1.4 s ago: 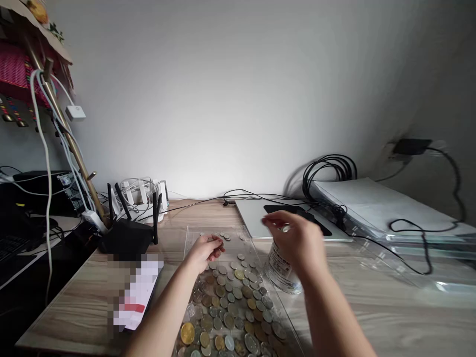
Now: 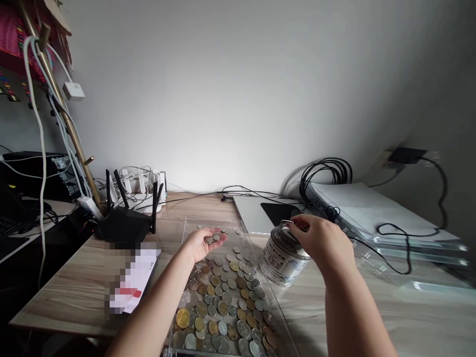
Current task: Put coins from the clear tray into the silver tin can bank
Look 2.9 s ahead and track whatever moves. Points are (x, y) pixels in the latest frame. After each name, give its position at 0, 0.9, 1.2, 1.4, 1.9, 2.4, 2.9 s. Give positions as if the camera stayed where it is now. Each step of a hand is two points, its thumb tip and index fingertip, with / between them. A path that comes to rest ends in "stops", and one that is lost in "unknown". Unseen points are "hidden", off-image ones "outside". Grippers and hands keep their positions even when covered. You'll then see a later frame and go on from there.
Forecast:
silver coin: hidden hidden hidden (212, 240) (268, 232) (295, 231) (294, 231)
left hand: (213, 234)/(220, 229) (215, 229)/(224, 231) (211, 227)/(221, 230) stops
right hand: (289, 224)/(289, 223) (295, 226)/(300, 233) (284, 222)/(287, 226) (224, 240)/(219, 237) (254, 223)/(250, 224) (294, 232)/(301, 240) (296, 230)/(301, 238)

